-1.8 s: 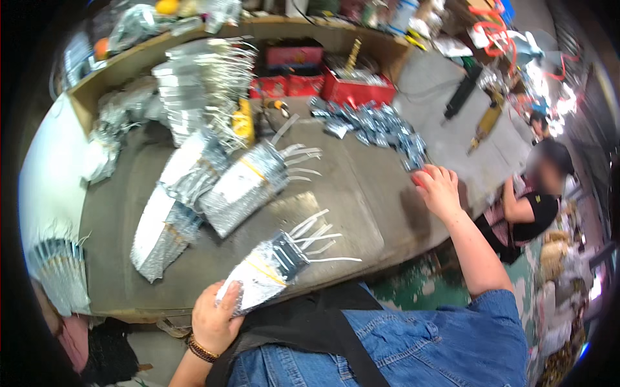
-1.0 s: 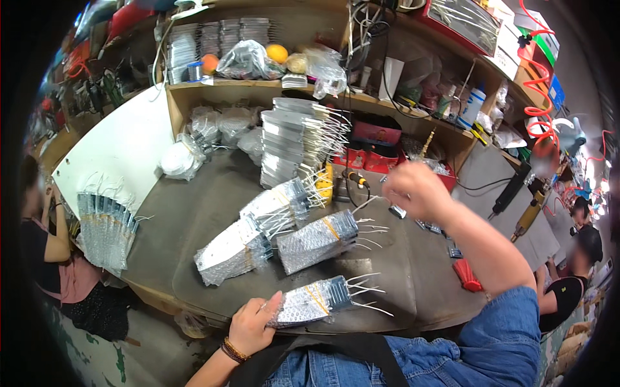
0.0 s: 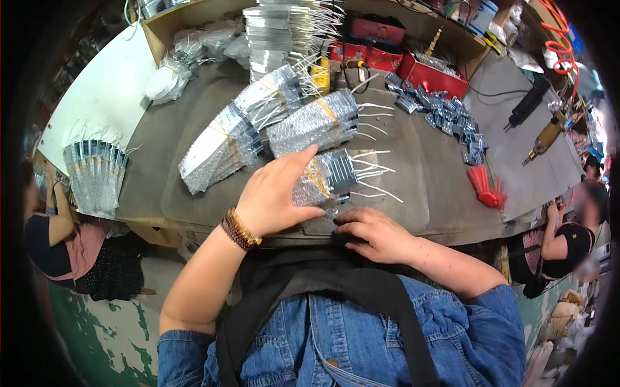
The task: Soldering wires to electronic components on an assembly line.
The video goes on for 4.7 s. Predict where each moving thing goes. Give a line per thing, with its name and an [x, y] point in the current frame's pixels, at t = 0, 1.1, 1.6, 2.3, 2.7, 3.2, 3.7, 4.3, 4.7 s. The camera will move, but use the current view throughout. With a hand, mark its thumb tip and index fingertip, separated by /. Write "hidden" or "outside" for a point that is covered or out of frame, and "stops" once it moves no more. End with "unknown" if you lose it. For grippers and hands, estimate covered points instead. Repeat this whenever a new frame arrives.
bubble-wrapped bundle of metal components with white wires: [315, 180] [319, 176] [297, 187] [290, 188] stops
blue spool of solder: outside outside outside outside outside [173, 3] [85, 88] [236, 265] [310, 335]
left hand: [317, 211]/[315, 146] [325, 203]/[323, 136] [265, 215]/[242, 180] [172, 240]/[166, 223] [145, 317]/[141, 310] [175, 356]/[168, 350] [94, 173]/[96, 150] [277, 263]/[141, 234] [352, 366]/[208, 256]
right hand: [350, 246]/[340, 231] [384, 225]/[386, 219] [390, 224]/[389, 219] [201, 45]/[200, 42] [177, 1]/outside [173, 5]/outside [100, 96]/[94, 75] [264, 230]/[234, 220] [352, 274]/[345, 274]

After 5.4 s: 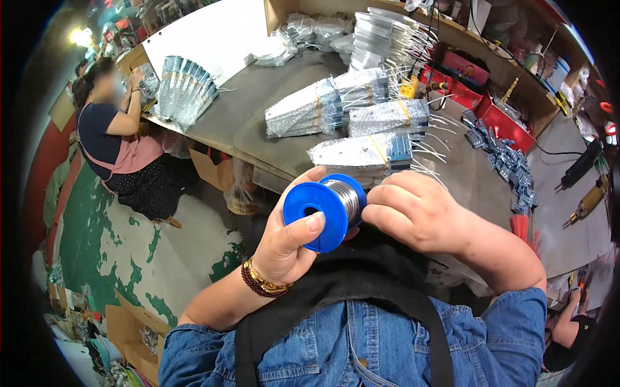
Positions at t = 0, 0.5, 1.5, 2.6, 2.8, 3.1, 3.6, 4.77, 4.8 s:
blue spool of solder: [325, 209] [320, 158] [223, 118] [238, 105] stops
soldering iron with black and yellow handle: [441, 86] [441, 86] [441, 86] [443, 80] [496, 95] [496, 153] [481, 155] stops
strand of solder wire: hidden hidden [250, 104] [407, 135] [413, 143] [421, 151] [434, 163] stops
left hand: [320, 217]/[325, 172] [293, 144]/[324, 135] [223, 117]/[209, 126] [391, 134]/[399, 130] [398, 139]/[406, 134] [424, 157]/[429, 153] stops
right hand: [383, 228]/[375, 214] [368, 192]/[364, 180] [479, 84]/[477, 74] [436, 83]/[435, 75] [510, 86]/[509, 86] [521, 142]/[511, 141] [514, 139]/[501, 139] stops

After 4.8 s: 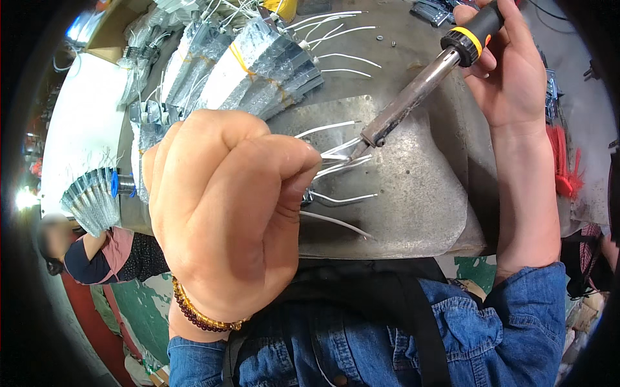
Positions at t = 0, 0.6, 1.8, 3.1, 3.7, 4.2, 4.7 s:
soldering iron with black and yellow handle: [451, 56] [456, 55] [461, 51] [465, 52] [442, 66] stops
strand of solder wire: [331, 162] [334, 157] [342, 120] hidden [343, 127] stops
left hand: [284, 170]/[287, 164] [282, 168]/[293, 151] [290, 108]/[300, 98] [280, 95]/[292, 82] [326, 114]/[325, 98] [325, 113]/[325, 96] [322, 114]/[321, 97]
right hand: [511, 0]/[488, 4] [515, 1]/[490, 2] [520, 6]/[494, 4] [521, 9]/[496, 4] outside/[480, 2] [505, 9]/[478, 8] [507, 4]/[479, 3]

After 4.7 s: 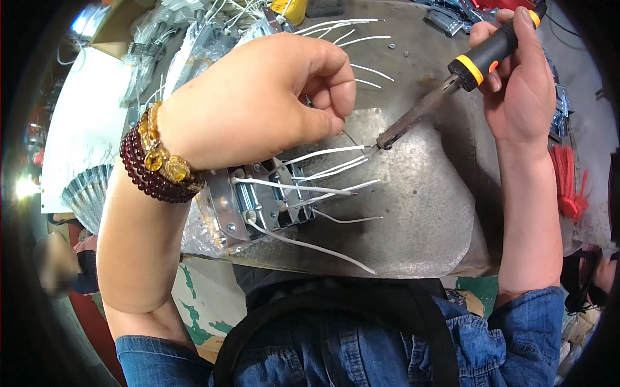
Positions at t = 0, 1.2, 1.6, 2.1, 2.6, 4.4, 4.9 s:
soldering iron with black and yellow handle: [456, 81] [445, 84] [445, 84] [444, 82] [470, 82] [455, 89] [455, 87]
strand of solder wire: [353, 140] [352, 142] [354, 144] [349, 120] [356, 147] [364, 164] [364, 160]
left hand: [331, 129]/[330, 111] [334, 126]/[334, 125] [336, 127]/[333, 125] [321, 109]/[322, 107] [343, 134]/[338, 102] [351, 146]/[353, 117] [352, 143]/[351, 118]
right hand: [530, 22]/[502, 18] [521, 8]/[495, 13] [522, 8]/[495, 14] [519, 4]/[491, 12] [534, 4]/[509, 7] [527, 9]/[499, 12] [528, 12]/[498, 14]

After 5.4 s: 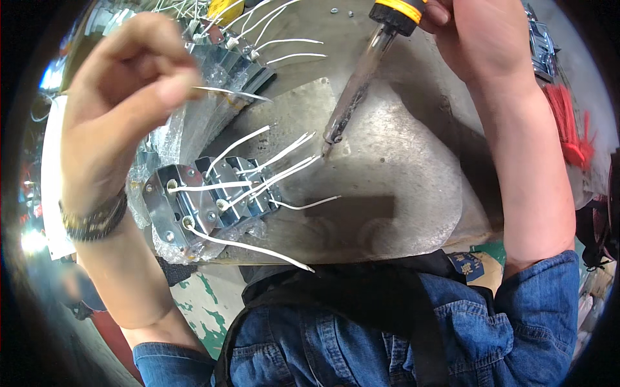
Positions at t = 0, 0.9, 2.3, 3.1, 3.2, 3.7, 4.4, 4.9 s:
soldering iron with black and yellow handle: [387, 32] [381, 21] [379, 33] [382, 27] [381, 27] [380, 28] [441, 50] [430, 52]
strand of solder wire: [232, 93] hidden [295, 144] [144, 230] [146, 270] [179, 288] [281, 289] [287, 291]
left hand: [171, 93]/[170, 59] [113, 233]/[85, 219] [277, 127]/[263, 100] [101, 278]/[69, 264] [112, 297]/[97, 304] [147, 311]/[127, 318] [245, 300]/[230, 332] [245, 309]/[234, 340]

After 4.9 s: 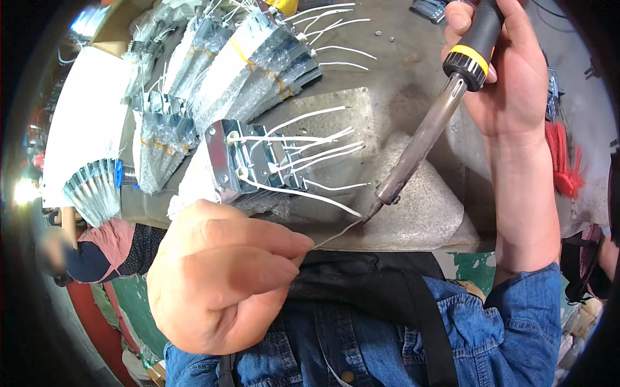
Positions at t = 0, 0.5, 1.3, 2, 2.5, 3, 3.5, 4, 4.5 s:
soldering iron with black and yellow handle: [457, 83] [456, 82] [450, 82] [432, 81] [415, 88] [413, 87] [415, 85] [437, 86] [418, 89]
strand of solder wire: [336, 235] [338, 236] [339, 230] [355, 207] [359, 201] [358, 198] [356, 204] [234, 263] [179, 260]
left hand: [283, 257]/[278, 277] [290, 256]/[280, 276] [291, 249]/[285, 266] [318, 258]/[332, 246] [326, 243]/[342, 232] [329, 237]/[341, 227] [323, 245]/[338, 235] [230, 281]/[219, 277] [207, 259]/[137, 219]
right hand: outside outside outside outside outside outside outside/[435, 1] outside/[449, 2] outside/[428, 5]

